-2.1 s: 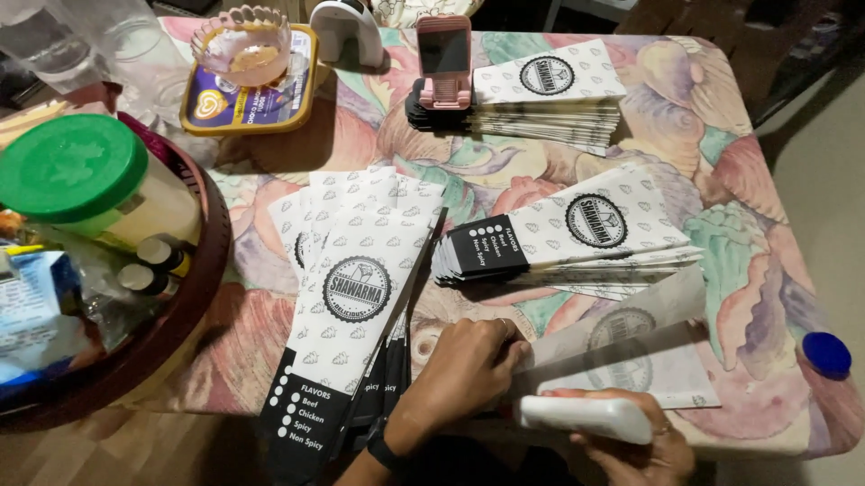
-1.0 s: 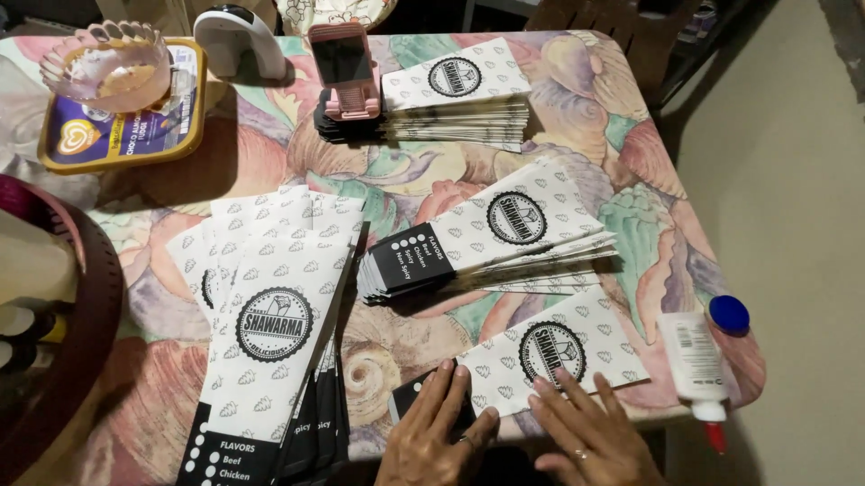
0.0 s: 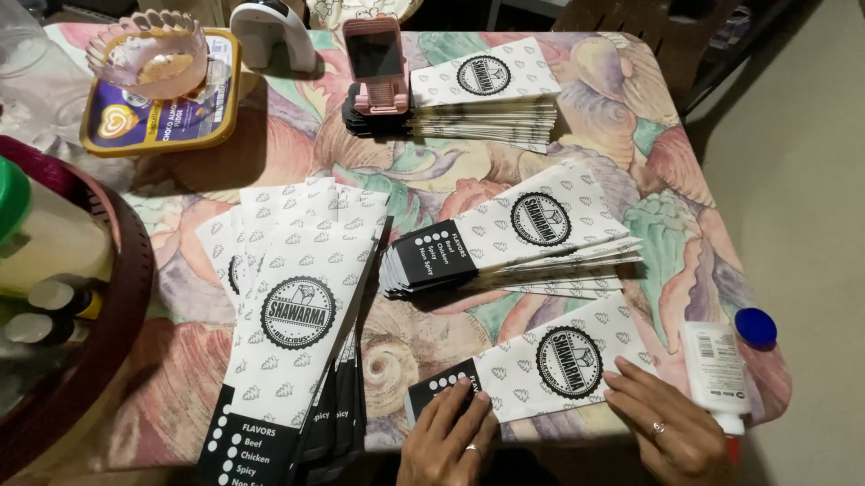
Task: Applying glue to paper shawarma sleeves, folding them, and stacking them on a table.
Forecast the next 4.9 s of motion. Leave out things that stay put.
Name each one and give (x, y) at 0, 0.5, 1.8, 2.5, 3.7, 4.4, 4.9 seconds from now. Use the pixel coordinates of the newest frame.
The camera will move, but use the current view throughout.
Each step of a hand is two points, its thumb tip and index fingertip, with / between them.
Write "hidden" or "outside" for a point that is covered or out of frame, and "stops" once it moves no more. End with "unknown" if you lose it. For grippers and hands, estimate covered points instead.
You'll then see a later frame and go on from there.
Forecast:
white glue bottle with red nozzle: (716, 374) (716, 374) (716, 374) (716, 374) (716, 374) (768, 397) (761, 394)
black-and-white paper shawarma sleeve: (539, 371) (540, 372) (541, 386) (543, 391) (532, 258) stops
black-and-white paper shawarma sleeve: (289, 342) (289, 342) (289, 342) (289, 342) (541, 368) (556, 364) (553, 364)
left hand: (504, 424)/(493, 422) (506, 427)/(495, 425) (504, 440)/(503, 425) (512, 429)/(504, 431) (498, 425)/(504, 406) (441, 397)/(471, 368) (477, 375)/(468, 372)
right hand: (625, 409)/(608, 393) (628, 397)/(611, 392) (606, 440)/(598, 422) (641, 432)/(647, 416) (643, 402)/(644, 377) (751, 408)/(784, 385) (736, 392)/(791, 394)

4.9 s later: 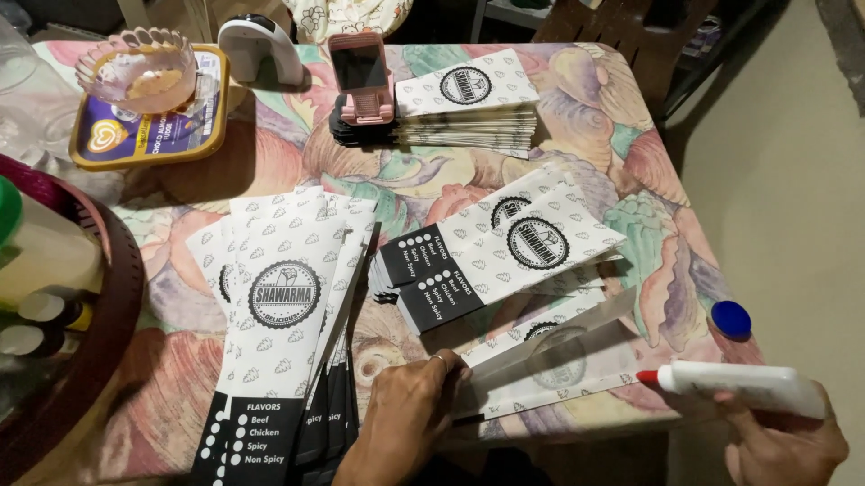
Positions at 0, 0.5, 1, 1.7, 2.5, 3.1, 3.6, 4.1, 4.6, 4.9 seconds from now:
white glue bottle with red nozzle: (737, 386) (592, 409) (510, 412) (686, 366) stops
black-and-white paper shawarma sleeve: (538, 364) (538, 362) (536, 353) (523, 370) (524, 367) (518, 381) (519, 385) (522, 385) (523, 386) (509, 417)
left hand: (464, 377)/(454, 375) (463, 365)/(449, 378) (458, 370)/(447, 377) (498, 424)/(482, 416) (496, 447)/(486, 417) (484, 450)/(479, 425) (475, 453)/(474, 425) (479, 411)/(452, 366) (479, 438)/(474, 394) (469, 444)/(474, 409)
right hand: (714, 386)/(765, 385) (564, 418)/(589, 398) (496, 440)/(508, 403) (618, 409)/(609, 386) (557, 433)/(553, 392) (594, 415)/(594, 378) (534, 417)/(549, 331) (542, 420)/(554, 328) (549, 425)/(565, 323) (595, 308)/(607, 290)

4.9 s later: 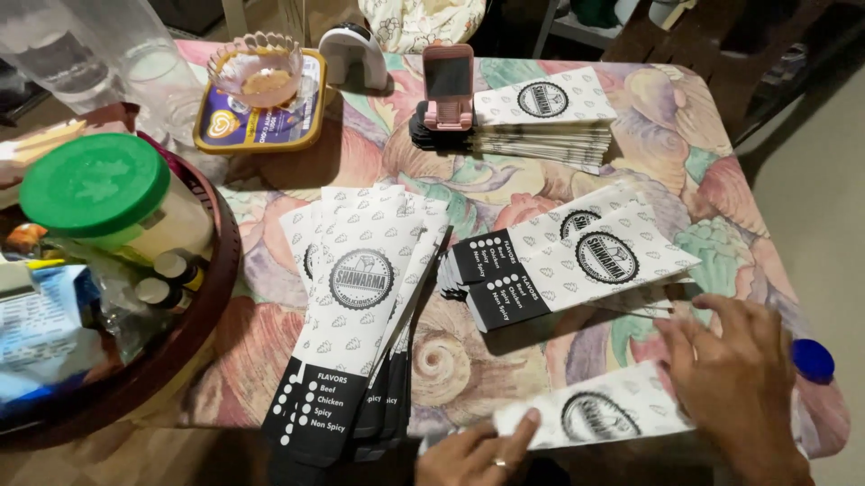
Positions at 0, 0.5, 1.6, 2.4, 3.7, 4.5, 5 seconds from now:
white glue bottle with red nozzle: (753, 397) (753, 397) (716, 429) (684, 430) (745, 387) stops
black-and-white paper shawarma sleeve: (568, 420) (580, 336) (566, 240) stops
black-and-white paper shawarma sleeve: (351, 308) (343, 318) (578, 380) stops
left hand: (524, 442)/(531, 408) (300, 365)/(280, 343) (481, 410)/(496, 376) (503, 373)/(493, 374) (516, 426)/(515, 413) (532, 431)/(535, 418) (528, 434)/(544, 419)
right hand: (655, 327)/(668, 310) (628, 379)/(603, 345) (712, 443)/(767, 414) (680, 445)/(715, 421) (686, 431)/(681, 399) (642, 417)/(643, 405) (628, 415)/(642, 397)

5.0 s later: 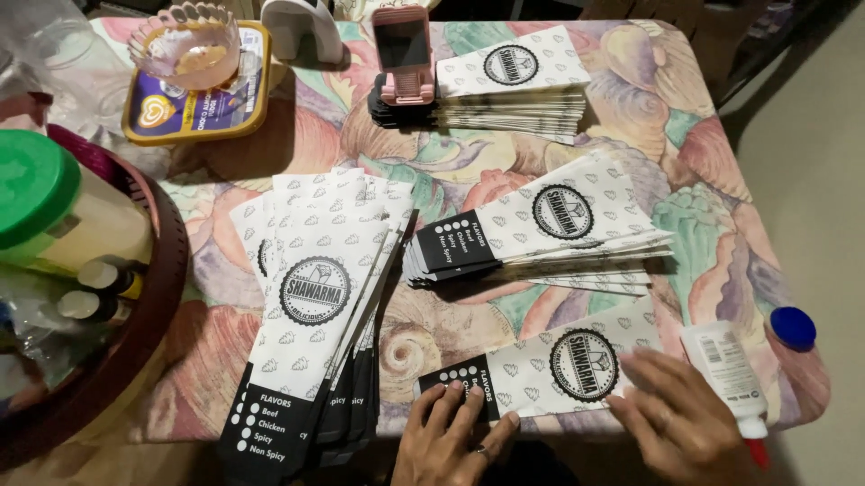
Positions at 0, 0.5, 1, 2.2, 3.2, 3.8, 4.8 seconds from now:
white glue bottle with red nozzle: (727, 377) (727, 377) (727, 377) (727, 377) (727, 377) (826, 404) outside
black-and-white paper shawarma sleeve: (553, 374) (552, 377) (553, 376) (552, 444) (526, 223) stops
black-and-white paper shawarma sleeve: (304, 320) (304, 320) (304, 320) (304, 320) (538, 369) (549, 373) hidden
left hand: (499, 433)/(516, 416) (552, 401)/(541, 376) (453, 418)/(426, 369) (509, 445)/(514, 415) (520, 423)/(510, 401) (501, 409)/(514, 390) unknown
right hand: (603, 406)/(617, 388) (575, 412)/(581, 319) (577, 413)/(588, 316) (677, 372)/(678, 339) (712, 383)/(725, 354) (818, 414)/outside (803, 449)/(819, 424)

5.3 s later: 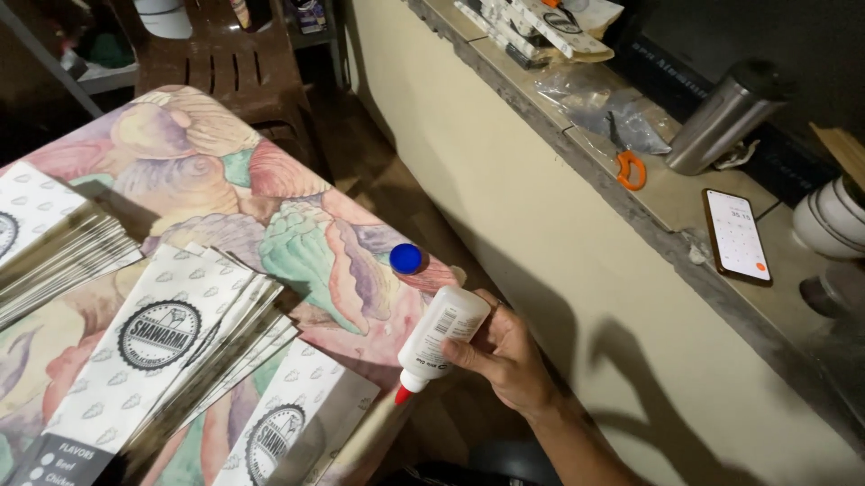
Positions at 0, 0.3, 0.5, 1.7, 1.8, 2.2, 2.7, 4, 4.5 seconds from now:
white glue bottle with red nozzle: (441, 337) (448, 330) (463, 323) (320, 478) outside (329, 451) (380, 320) (359, 348) (359, 348)
black-and-white paper shawarma sleeve: hidden hidden (279, 469) (259, 445) (254, 443) (256, 449) outside outside (271, 478)
right hand: (444, 344)/(450, 314) (453, 339)/(460, 304) (468, 334)/(484, 304) outside/(324, 459) outside (370, 388)/(332, 417) (390, 313)/(388, 276) (290, 485)/(252, 474) (347, 463)/(269, 409)

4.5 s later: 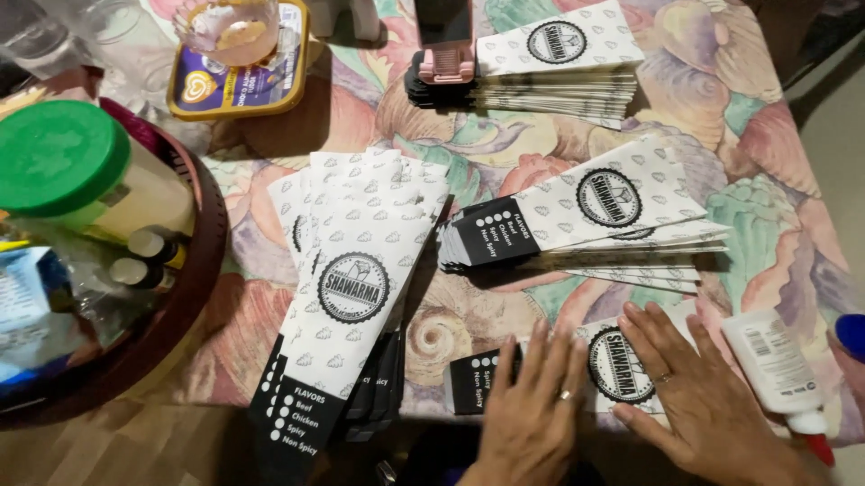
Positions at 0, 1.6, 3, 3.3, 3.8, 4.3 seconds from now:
white glue bottle with red nozzle: (774, 370) hidden (837, 399) (759, 385) (724, 390) (522, 401)
black-and-white paper shawarma sleeve: (589, 367) (580, 205) stops
black-and-white paper shawarma sleeve: (341, 317) (487, 309) (573, 342) (578, 340) (576, 337) (560, 331)
left hand: (581, 393)/(581, 343) (397, 357)/(385, 310) (491, 382)/(503, 353) (493, 353)/(495, 353) (490, 343)/(491, 347) (482, 339)/(483, 348)
right hand: (615, 412)/(621, 321) (642, 280)/(630, 229) (826, 414)/(840, 365) (763, 393)/(804, 363) (721, 397)/(774, 360) (541, 425)/(541, 385)

